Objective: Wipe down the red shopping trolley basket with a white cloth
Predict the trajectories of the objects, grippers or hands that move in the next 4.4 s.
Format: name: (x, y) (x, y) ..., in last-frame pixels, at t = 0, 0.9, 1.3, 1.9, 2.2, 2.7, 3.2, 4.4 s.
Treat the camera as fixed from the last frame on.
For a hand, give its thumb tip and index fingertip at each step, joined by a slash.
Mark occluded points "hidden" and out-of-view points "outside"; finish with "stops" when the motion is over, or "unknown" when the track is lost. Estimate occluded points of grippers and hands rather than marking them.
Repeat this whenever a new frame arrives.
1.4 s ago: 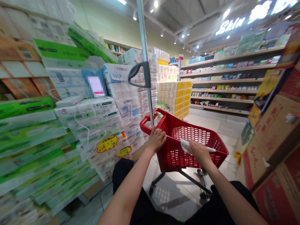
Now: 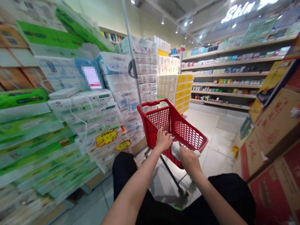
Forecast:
white cloth: (178, 150) (195, 146) (174, 152) (184, 148) (181, 148) (176, 148) (176, 149) (188, 139)
left hand: (171, 137)/(170, 136) (172, 139)/(173, 140) (164, 135)/(165, 136) (169, 134)/(169, 133) (174, 136)/(171, 136) (171, 135)/(168, 137) (164, 135)/(163, 126) (163, 138)/(164, 129)
right hand: (179, 152)/(181, 153) (198, 143)/(196, 144) (172, 152)/(175, 153) (184, 145)/(186, 148) (182, 146)/(184, 149) (177, 146)/(180, 148) (178, 151)/(178, 150) (189, 134)/(187, 129)

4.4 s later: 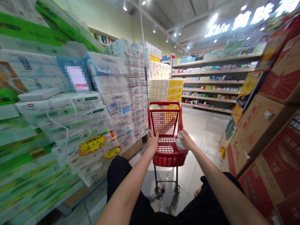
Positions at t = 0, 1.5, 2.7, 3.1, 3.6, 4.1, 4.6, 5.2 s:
red shopping trolley: (167, 134) (169, 134) (172, 134) (172, 133) (174, 132) (173, 132) (169, 129) (168, 130)
white cloth: (180, 142) (174, 154) (180, 156) (175, 150) (178, 152) (175, 142) (177, 138) (182, 138)
left hand: (155, 143)/(157, 133) (161, 138)/(161, 134) (175, 157)/(176, 154) (174, 152)/(172, 149) (173, 149)/(177, 148) (176, 142)/(174, 140) (174, 138)/(174, 135) (187, 140)/(185, 138)
right hand: (181, 137)/(179, 133) (177, 159)/(175, 148) (190, 152)/(188, 142) (179, 144)/(179, 147) (187, 144)/(182, 144) (186, 141)/(188, 148) (181, 143)/(185, 133) (184, 144)/(186, 144)

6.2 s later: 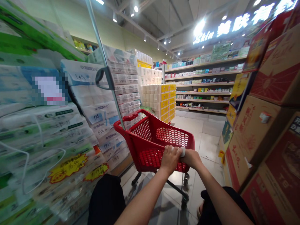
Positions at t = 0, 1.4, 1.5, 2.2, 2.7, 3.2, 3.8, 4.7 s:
white cloth: (180, 151) (148, 140) (147, 141) (180, 151) (139, 135) (171, 151) (148, 139) (162, 150)
left hand: (179, 155)/(183, 149) (145, 142)/(149, 139) (144, 141)/(146, 138) (176, 155)/(178, 150) (145, 141)/(146, 138) (174, 158)/(176, 151) (150, 144)/(153, 140) (159, 150)/(161, 147)
right hand: (180, 158)/(182, 156) (180, 158)/(185, 156) (179, 158)/(184, 157) (180, 158)/(182, 155) (178, 158)/(183, 157) (175, 159)/(177, 156) (173, 158)/(178, 158) (170, 161)/(171, 155)

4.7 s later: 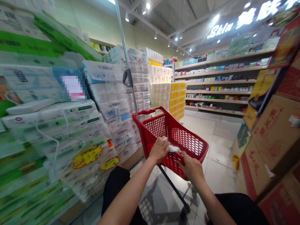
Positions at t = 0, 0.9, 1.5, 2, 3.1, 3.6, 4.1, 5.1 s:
red shopping trolley: (169, 140) (168, 140) (165, 142) (167, 143) (175, 142) (178, 141) (176, 141) (171, 140)
white cloth: (172, 148) (162, 148) (160, 151) (156, 150) (178, 166) (174, 163) (188, 169) (174, 167)
left hand: (168, 148)/(171, 145) (167, 157)/(170, 154) (158, 150)/(162, 148) (156, 154)/(160, 153) (170, 156)/(170, 151) (174, 159)/(174, 153) (171, 159)/(169, 163) (155, 154)/(154, 160)
right hand: (180, 160)/(181, 154) (183, 165)/(188, 162) (178, 169)/(182, 165) (174, 171)/(177, 168) (186, 167)/(184, 160) (170, 166)/(171, 162) (190, 166)/(188, 163) (173, 172)/(173, 162)

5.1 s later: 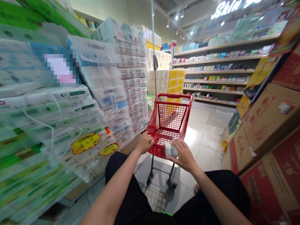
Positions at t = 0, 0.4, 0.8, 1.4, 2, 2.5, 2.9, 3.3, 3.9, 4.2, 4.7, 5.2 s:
red shopping trolley: (169, 126) (168, 127) (167, 127) (162, 126) (162, 125) (165, 127) (168, 126) (173, 126) (181, 127) (183, 128) stops
white cloth: (171, 150) (175, 147) (177, 138) (162, 143) (165, 140) (166, 138) (165, 134) (160, 137) (179, 131) (158, 138) (180, 131) (174, 134)
left hand: (153, 139)/(152, 145) (154, 140)/(153, 146) (155, 140)/(153, 146) (159, 140)/(160, 138) (168, 148)/(161, 144) (167, 153)/(162, 149) (159, 150)/(154, 146) (159, 146)/(155, 144) (161, 145)/(155, 143) (160, 144)/(156, 138) (158, 144)/(158, 135) (162, 144)/(164, 136)
right hand: (170, 154)/(171, 145) (178, 147)/(174, 141) (181, 137)/(176, 135) (160, 146)/(159, 146) (165, 139)/(165, 139) (169, 138)/(169, 136) (166, 133)/(167, 133) (161, 138)/(160, 135) (181, 132)/(180, 130) (162, 142)/(159, 137) (184, 135)/(182, 129) (183, 138)/(175, 131)

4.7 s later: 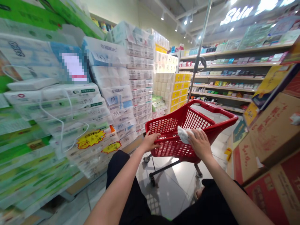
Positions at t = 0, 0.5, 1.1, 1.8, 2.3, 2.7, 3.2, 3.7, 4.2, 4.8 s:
red shopping trolley: (187, 131) (188, 133) (187, 133) (186, 132) (185, 134) (184, 133) stops
white cloth: (184, 135) (177, 138) (168, 138) (183, 135) (188, 138) (168, 141) (182, 139) (166, 141) (175, 141) (174, 137)
left hand: (160, 146)/(162, 137) (165, 147)/(167, 138) (164, 146)/(163, 138) (165, 149)/(166, 139) (164, 150)/(165, 139) (161, 149)/(162, 139) (157, 149)/(159, 139) (164, 151)/(166, 136) (167, 143)/(166, 137) (170, 135)/(172, 137)
right hand: (188, 139)/(186, 133) (187, 143)/(179, 135) (171, 144)/(167, 135) (186, 142)/(182, 134) (191, 138)/(189, 132) (170, 141)/(170, 137) (186, 137)/(185, 133) (169, 146)/(166, 136) (190, 138)/(188, 134) (187, 135)/(185, 132)

